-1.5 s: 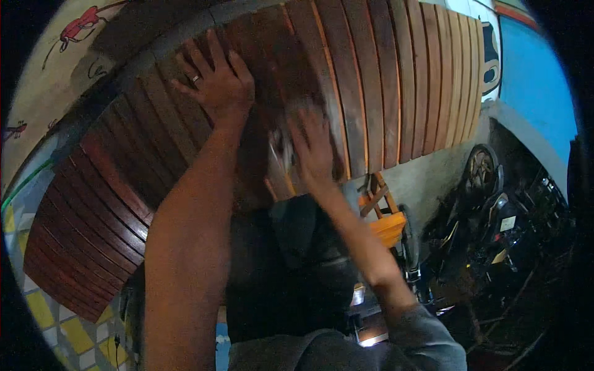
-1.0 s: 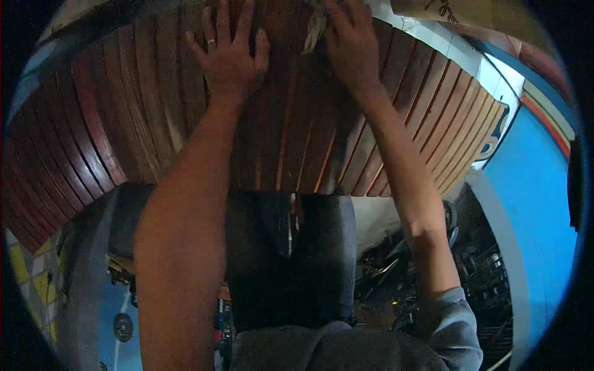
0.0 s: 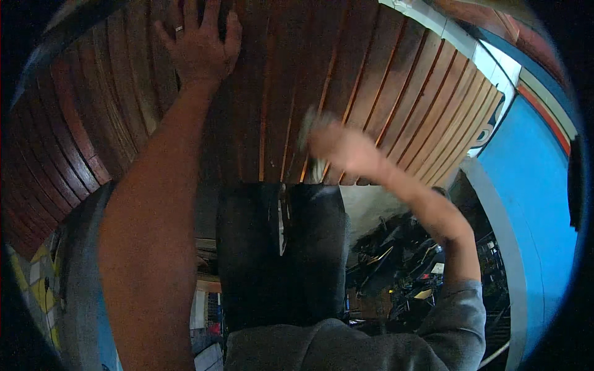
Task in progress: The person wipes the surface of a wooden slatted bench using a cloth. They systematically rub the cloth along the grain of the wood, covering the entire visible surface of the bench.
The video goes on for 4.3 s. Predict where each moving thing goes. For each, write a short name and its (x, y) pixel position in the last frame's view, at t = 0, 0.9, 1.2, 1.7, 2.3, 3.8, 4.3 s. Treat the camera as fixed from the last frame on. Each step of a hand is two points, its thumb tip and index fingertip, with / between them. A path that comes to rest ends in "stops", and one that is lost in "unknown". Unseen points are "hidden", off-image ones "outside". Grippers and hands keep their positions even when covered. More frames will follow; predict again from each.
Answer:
pale grey-green cloth rag: (316, 139) (333, 184) (395, 66) (343, 177) (390, 70) (415, 67) (358, 188)
left hand: (237, 11)/outside (242, 6)/outside (232, 6)/outside (383, 28)/outside (375, 31)/outside stops
right hand: (336, 152)/(322, 144) (344, 200)/(338, 198) (412, 63)/(412, 48) (341, 186)/(343, 176) (383, 85)/(391, 69) (413, 68)/(423, 53) (354, 191)/(360, 182)

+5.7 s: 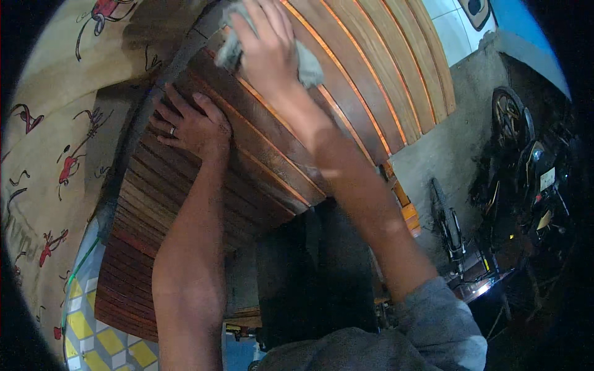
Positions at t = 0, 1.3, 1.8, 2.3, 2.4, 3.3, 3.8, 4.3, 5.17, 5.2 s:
pale grey-green cloth rag: (249, 42) (382, 138) (308, 18) (390, 94) (365, 57) (386, 27) (442, 101) outside outside (397, 4)
left hand: (197, 92)/(165, 85) (260, 31)/(211, 37) (257, 34)/(208, 41) stops
right hand: (247, 34)/(240, 18) (375, 145)/(380, 123) (288, 16)/outside (381, 86)/(392, 64) (353, 40)/(356, 19) outside (441, 100)/(449, 97) outside outside outside

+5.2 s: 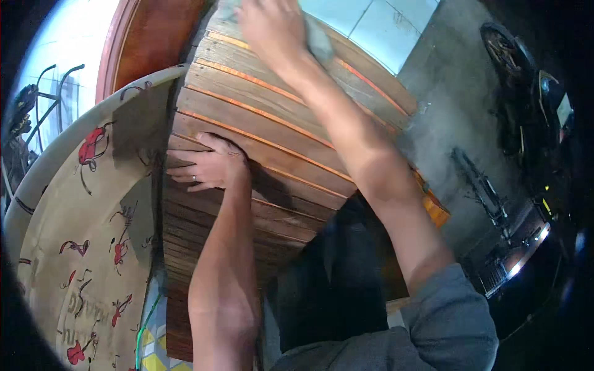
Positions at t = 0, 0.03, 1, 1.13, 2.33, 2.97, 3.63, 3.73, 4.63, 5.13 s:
pale grey-green cloth rag: (278, 20) (301, 31) (284, 45) (358, 89) (305, 86) (377, 144) (272, 99) (344, 137) (313, 145) (217, 108)
right hand: (248, 5)/outside (272, 18)/(275, 3) (260, 48)/(257, 22) (346, 98)/(352, 73) (288, 90)/(290, 66) (368, 158)/(373, 139) (274, 118)/(255, 105) (339, 153)/(323, 142) (315, 155)/(293, 148) (219, 114)/(194, 108)

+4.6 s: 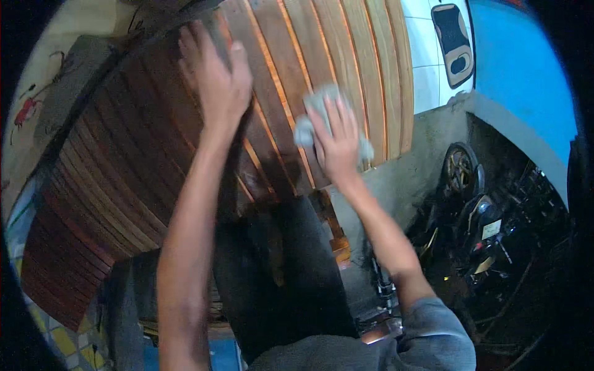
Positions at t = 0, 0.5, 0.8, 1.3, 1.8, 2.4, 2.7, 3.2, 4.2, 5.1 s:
pale grey-green cloth rag: (327, 119) (295, 21) (305, 72) (283, 74) (294, 170) (270, 38) (258, 115) (224, 73) (246, 32) (163, 75)
left hand: (239, 44)/(195, 25) (181, 80)/(146, 64) (179, 83)/(146, 66) (185, 85)/(149, 67) (183, 82)/(149, 65) (186, 79)/(149, 62) (180, 84)/(146, 67) (178, 81)/(148, 63) (115, 129)/(89, 125) (112, 134)/(88, 130)
right hand: (316, 129)/(311, 108) (285, 27)/(280, 1) (295, 85)/(288, 58) (277, 86)/(267, 57) (287, 182)/(277, 165) (214, 8)/outside (255, 135)/(237, 108) (226, 82)/(210, 58) (189, 35)/(170, 24) (173, 82)/(151, 73)

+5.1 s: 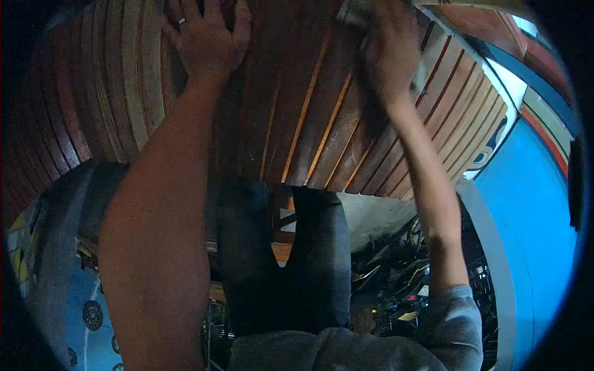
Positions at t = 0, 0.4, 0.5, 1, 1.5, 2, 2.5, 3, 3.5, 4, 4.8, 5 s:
pale grey-green cloth rag: (369, 19) (314, 170) (319, 121) (304, 149) (372, 19) (328, 160) (344, 54) (339, 97) (294, 162) (362, 5) outside (335, 1)
right hand: (367, 31)/(364, 5) (324, 182)/(306, 177) (331, 132)/(314, 123) (317, 167)/(298, 155) (380, 28)/(372, 2) (330, 173)/(319, 156) (348, 79)/(349, 49) (342, 114)/(338, 93) (296, 171)/(281, 160) outside outside (328, 11)/outside

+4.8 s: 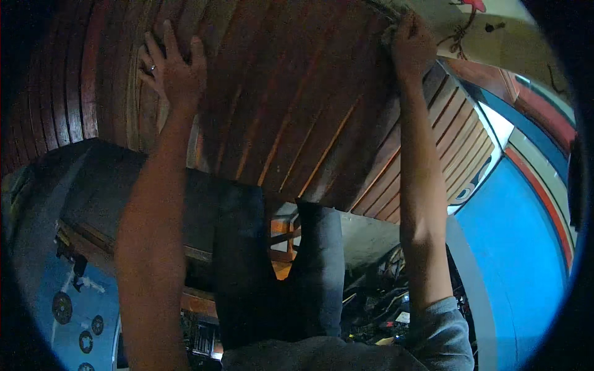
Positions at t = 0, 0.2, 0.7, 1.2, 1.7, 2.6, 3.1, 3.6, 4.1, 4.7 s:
pale grey-green cloth rag: (392, 33) (376, 45) (304, 99) (271, 183) outside (268, 30) (253, 82) (236, 172) outside (245, 151)
right hand: (405, 20)/(404, 11) (368, 52)/(370, 36) (323, 110)/(308, 86) (287, 190)/(267, 182) (340, 5)/outside (280, 50)/(270, 30) (273, 80)/(248, 63) (243, 187)/(223, 178) outside (263, 162)/(237, 148)

